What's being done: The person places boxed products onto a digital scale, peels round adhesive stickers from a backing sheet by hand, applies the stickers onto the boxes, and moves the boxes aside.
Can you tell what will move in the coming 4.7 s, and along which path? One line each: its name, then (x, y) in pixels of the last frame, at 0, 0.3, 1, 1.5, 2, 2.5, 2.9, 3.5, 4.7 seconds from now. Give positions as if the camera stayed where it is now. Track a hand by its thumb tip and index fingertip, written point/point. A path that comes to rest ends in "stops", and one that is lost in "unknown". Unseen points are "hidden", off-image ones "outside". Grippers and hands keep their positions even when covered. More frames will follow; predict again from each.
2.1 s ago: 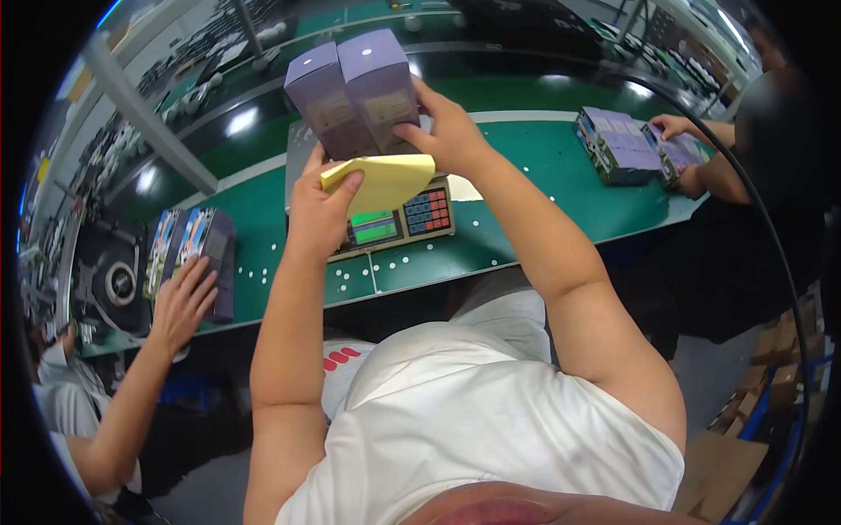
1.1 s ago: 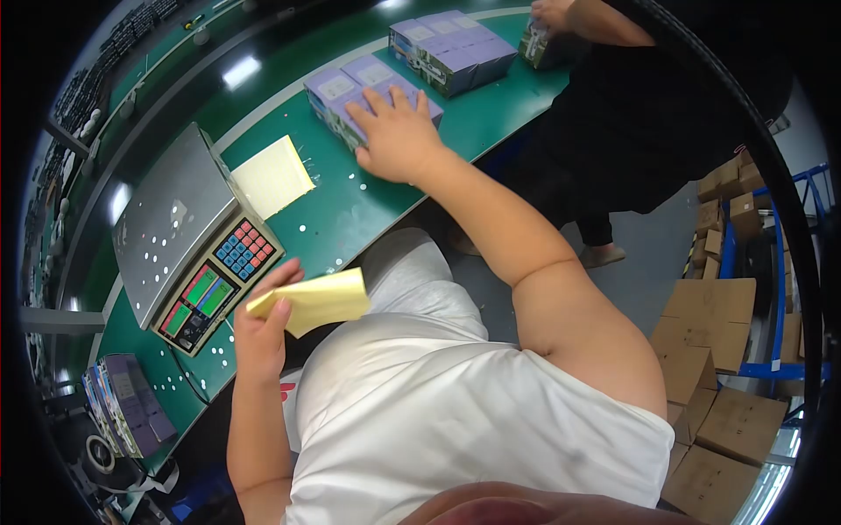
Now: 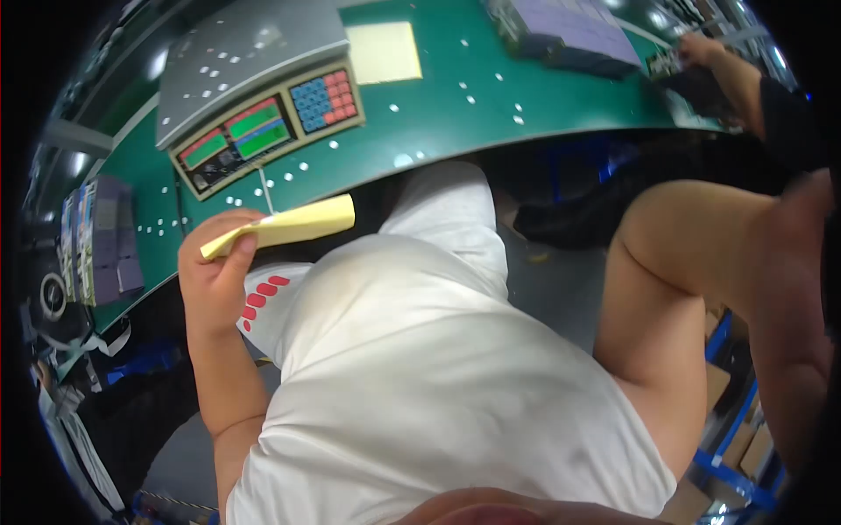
yellow sticker backing sheet: (286, 226) (261, 235) hidden hidden hidden (85, 295) (132, 316) (123, 305) (166, 116)
purple product box: hidden hidden hidden hidden (56, 261) (74, 230) (77, 242) hidden (179, 27)
purple product box: hidden hidden hidden hidden hidden hidden hidden (125, 249) outside
purple product box: hidden hidden hidden hidden hidden hidden hidden (139, 266) outside
left hand: (254, 239)/(257, 227) (231, 250)/(234, 240) (193, 240)/(183, 225) (143, 248)/(135, 225) unknown

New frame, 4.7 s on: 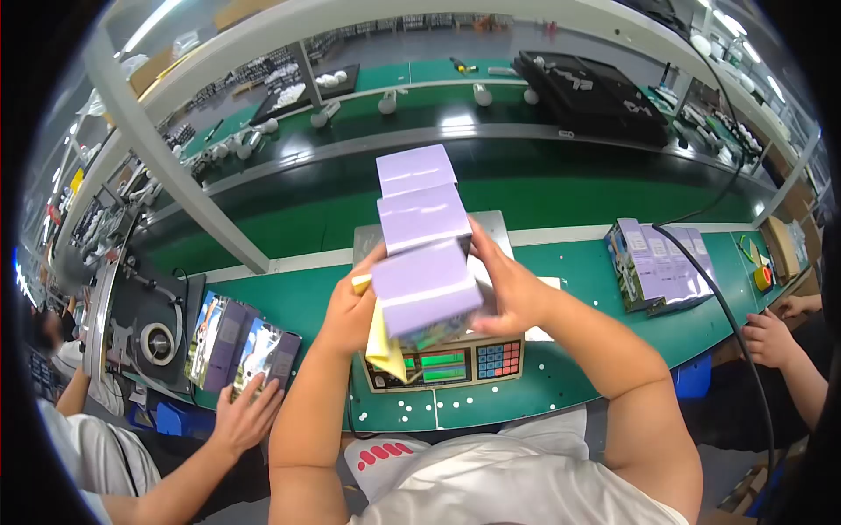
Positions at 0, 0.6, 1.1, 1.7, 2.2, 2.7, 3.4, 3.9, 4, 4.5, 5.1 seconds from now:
yellow sticker backing sheet: (381, 339) (267, 326) (484, 253) (439, 273) (319, 308) (233, 266) (274, 314) (334, 299) (365, 287) (448, 328) (339, 292)
purple product box: (427, 291) outside outside outside outside outside outside (646, 235) (652, 259) (680, 218) (680, 218)
left hand: (384, 283)/(395, 258) (177, 274)/(207, 285) (155, 221)/(239, 181) (360, 298)/(364, 273) (354, 310)/(377, 275) (193, 284)/(195, 272) (239, 327)/(241, 323) (285, 305)/(262, 233) (319, 294)/(277, 205) (438, 343)/(372, 197) (318, 317)/(361, 270)
right hand: (471, 333)/(467, 224) (507, 406)/(516, 125) (584, 199)/(568, 186) (543, 280)/(539, 224) (469, 256)/(439, 192) (454, 278)/(439, 270) (487, 359)/(427, 282) (649, 278)/(652, 227) (649, 285)/(657, 244) (521, 301)/(487, 175) (420, 245)/(380, 163)

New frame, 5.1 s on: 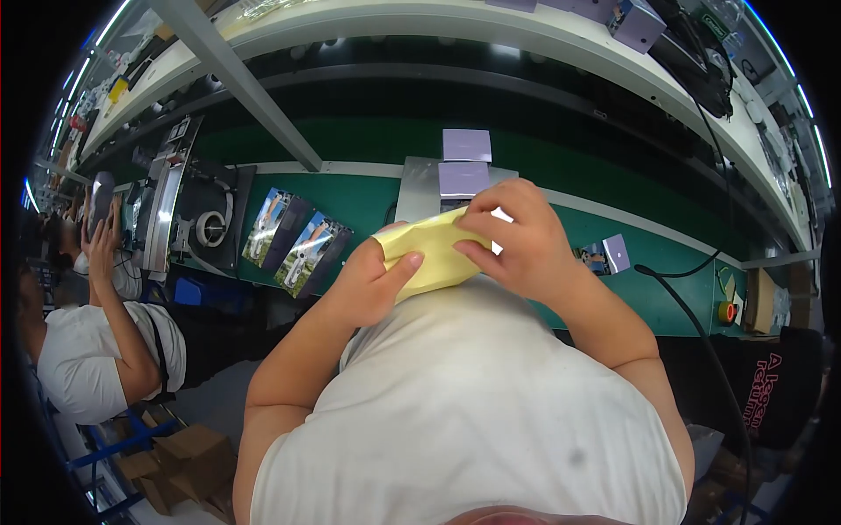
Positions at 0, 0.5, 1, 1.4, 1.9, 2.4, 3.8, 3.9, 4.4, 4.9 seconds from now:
yellow sticker backing sheet: (434, 252) (428, 237) (422, 256) (421, 250) (460, 244) (436, 241) (448, 273) (458, 264) (552, 285) (572, 277)
purple product box: (464, 182) (464, 182) (464, 182) (464, 182) (464, 182) (464, 182) (464, 182) (464, 182) (588, 252) (610, 279)
purple product box: (467, 146) (467, 146) (467, 146) (467, 146) (467, 146) (467, 146) (467, 146) (465, 149) (508, 183) (545, 217)
left hand: (419, 257)/(437, 236) (423, 258)/(444, 232) (404, 274)/(419, 248) (403, 269)/(414, 244) (423, 252)/(437, 237) (438, 254)/(424, 263) (428, 258)/(436, 256) (446, 250)/(453, 248) (544, 262)/(549, 263) (570, 252)/(575, 259)
right hand: (468, 245)/(464, 222) (467, 240)/(462, 229) (488, 182)/(486, 177) (491, 193)/(481, 185) (485, 240)/(476, 192) (454, 252)/(451, 241) (467, 132)/(465, 110) (462, 147)/(459, 133) (582, 263)/(602, 234) (599, 283)/(621, 266)

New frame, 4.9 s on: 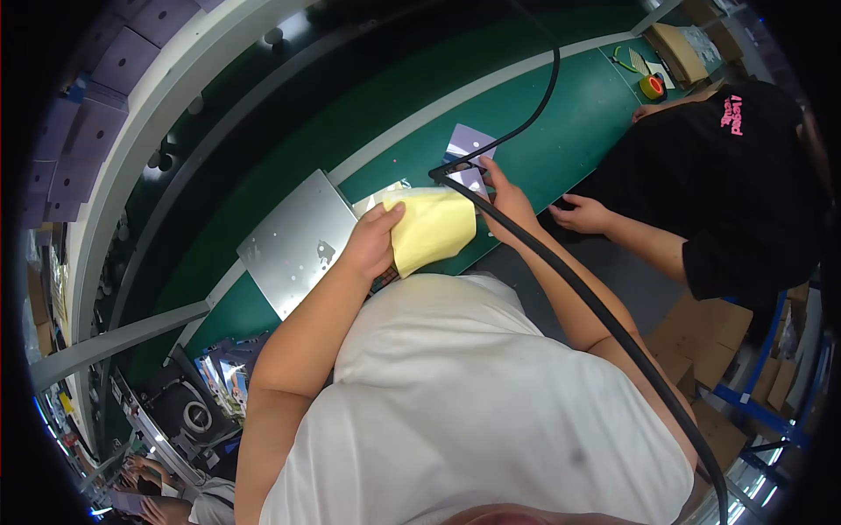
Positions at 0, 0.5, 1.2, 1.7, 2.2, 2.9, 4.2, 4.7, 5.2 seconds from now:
yellow sticker backing sheet: (431, 227) (453, 272) (273, 420) (255, 440) (274, 422) (298, 388) (267, 322) (269, 362) (231, 348)
purple product box: (347, 207) (408, 195) (408, 195) hidden hidden hidden hidden hidden hidden
three purple product boxes: (239, 374) (239, 374) (239, 374) (249, 382) (249, 391) (235, 389) (256, 261) (251, 251) (251, 251)
left hand: (405, 208)/(420, 205) (426, 257)/(438, 249) (268, 438)/(264, 428) (247, 451)/(245, 443) (267, 427)/(265, 425) (290, 397)/(289, 391) (250, 335)/(250, 320) (255, 389)/(253, 372) (228, 376)/(220, 354)
right hand: (472, 198)/(482, 159) (466, 198)/(465, 165) (264, 350)/(231, 332) (235, 331)/(253, 327) (223, 357)/(243, 356) (237, 374)/(200, 374) (277, 243)/(235, 204) (366, 226)/(367, 213) (268, 332)/(223, 251)

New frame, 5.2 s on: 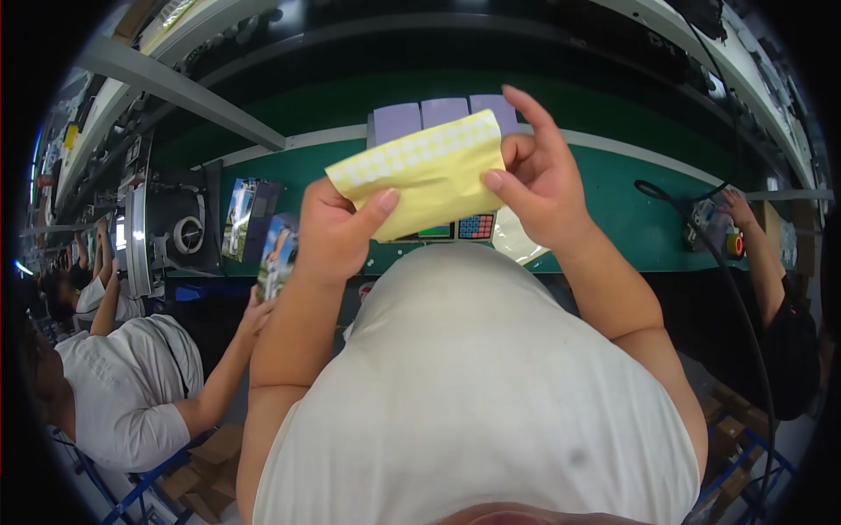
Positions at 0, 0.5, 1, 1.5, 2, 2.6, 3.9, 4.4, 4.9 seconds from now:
yellow sticker backing sheet: (423, 173) (407, 211) (419, 222) (393, 217) (387, 219) (406, 214) (374, 186) (575, 182) (514, 184)
three purple product boxes: (444, 115) (444, 115) (444, 115) (444, 115) (444, 115) (444, 115) (444, 115) (615, 154) (612, 170)
left hand: (392, 193)/(399, 169) (419, 210)/(423, 202) (404, 224)/(400, 219) (374, 220)/(379, 208) (397, 223)/(398, 211) (392, 217)/(397, 206) (355, 176)/(358, 153) (583, 150)/(584, 150) (500, 180)/(498, 170)
right hand: (482, 190)/(495, 104) (431, 206)/(428, 195) (419, 195)/(417, 190) (412, 139)/(405, 133) (410, 213)/(406, 209) (428, 182)/(426, 175) (521, 128)/(528, 102) (643, 170)/(647, 164) (630, 213)/(627, 215)

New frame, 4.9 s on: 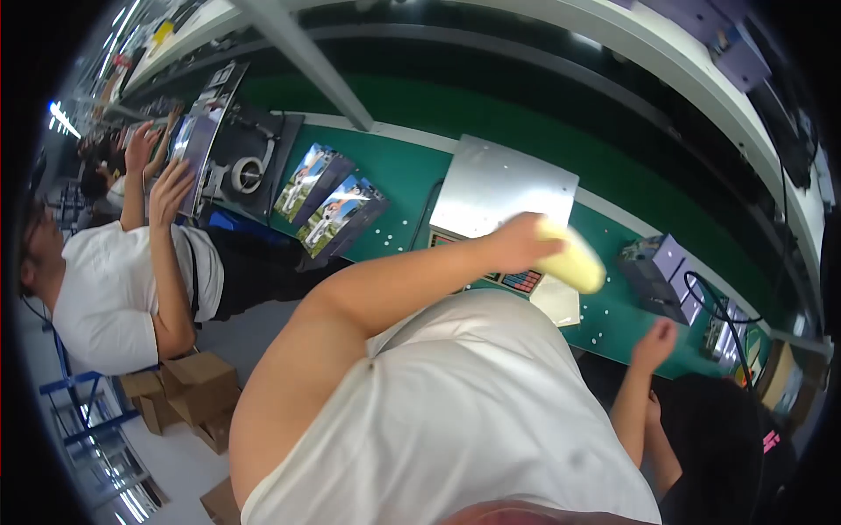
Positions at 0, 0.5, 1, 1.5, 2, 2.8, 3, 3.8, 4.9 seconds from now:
yellow sticker backing sheet: (570, 257) (342, 253) (356, 244) (361, 239) (497, 228) (450, 240) (450, 257) (443, 267) (448, 237)
pair of purple product boxes: (342, 217) (343, 208) (335, 201) (343, 195) (523, 181) stops
left hand: (559, 249)/(561, 238) (330, 247)/(322, 242) (342, 239)/(345, 238) (347, 234)/(347, 230) (485, 220)/(492, 208) (456, 253)/(466, 244) (457, 261)/(459, 258) (425, 279)/(440, 257) (438, 243)/(449, 223)
right hand: (660, 319)/(657, 320) (369, 172)/(377, 183) (341, 179)/(358, 193) (357, 171)/(370, 161) (562, 168)/(563, 160) (482, 262)/(480, 244) (473, 262)/(479, 255) (510, 159)/(507, 154) (490, 230)/(489, 221)

